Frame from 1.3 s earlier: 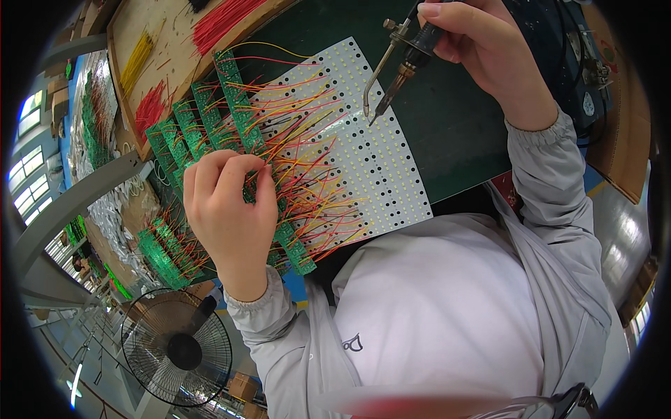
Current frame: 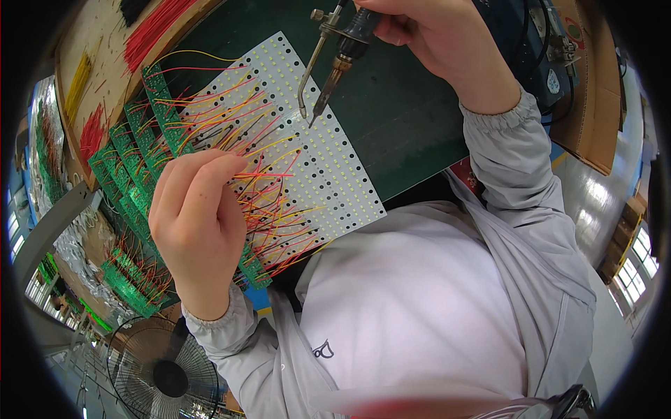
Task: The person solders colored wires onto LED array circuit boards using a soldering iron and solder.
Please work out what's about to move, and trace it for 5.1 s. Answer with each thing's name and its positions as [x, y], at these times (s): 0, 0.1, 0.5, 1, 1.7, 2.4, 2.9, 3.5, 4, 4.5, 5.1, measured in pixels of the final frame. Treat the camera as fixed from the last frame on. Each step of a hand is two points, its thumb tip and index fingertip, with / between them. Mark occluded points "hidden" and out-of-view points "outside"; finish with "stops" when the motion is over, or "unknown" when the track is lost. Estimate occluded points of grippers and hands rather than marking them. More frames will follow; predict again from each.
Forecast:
soldering iron with solder feed tube: [356, 37] [360, 40] [353, 53] [343, 56] [335, 58] [343, 48] [363, 56] [345, 68] [332, 69] stops
thin black wire: [262, 148] [271, 146] [263, 139] [263, 142] [263, 145] [264, 144] [270, 142] [277, 139] stops
thin red wire: [262, 175] [262, 175] [262, 175] [262, 175] [262, 175] [262, 175] [273, 160] [284, 145] stops
left hand: [216, 178]/[228, 163] [224, 172]/[238, 156] [231, 158]/[233, 147] [223, 155]/[225, 147] [221, 160]/[225, 147] [226, 161]/[227, 148] [263, 167]/[266, 139] [266, 149]/[256, 148] [272, 156]/[261, 149] [262, 150]/[256, 148] [268, 156]/[260, 147]
right hand: outside outside [354, 24]/outside [347, 31]/outside [340, 41]/[358, 0] [346, 11]/outside [374, 20]/outside [349, 48]/[382, 10] [338, 56]/[375, 12] [335, 45]/[374, 8] [334, 34]/[378, 1]

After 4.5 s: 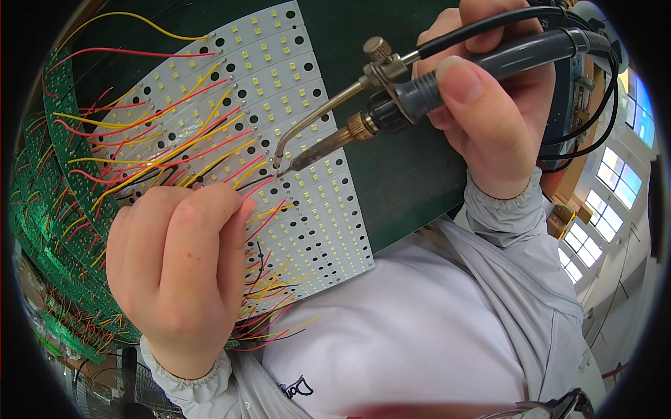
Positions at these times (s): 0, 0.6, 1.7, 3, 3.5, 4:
soldering iron with solder feed tube: [396, 107] [402, 107] [391, 109] [415, 98] [416, 92] [361, 85]
thin red wire: [256, 189] [254, 189] [250, 192] [247, 178] hidden hidden
left hand: [222, 197]/[216, 201] [230, 204]/[223, 198] [219, 200]/[214, 200] [213, 196]/[206, 198] [199, 196]/[210, 175] [203, 164]/[204, 150]
right hand: [444, 86]/[488, 41] [466, 73]/[498, 37] [450, 90]/[494, 37] [456, 61]/[489, 17] [460, 41]/[499, 20] [423, 61]/[474, 17]

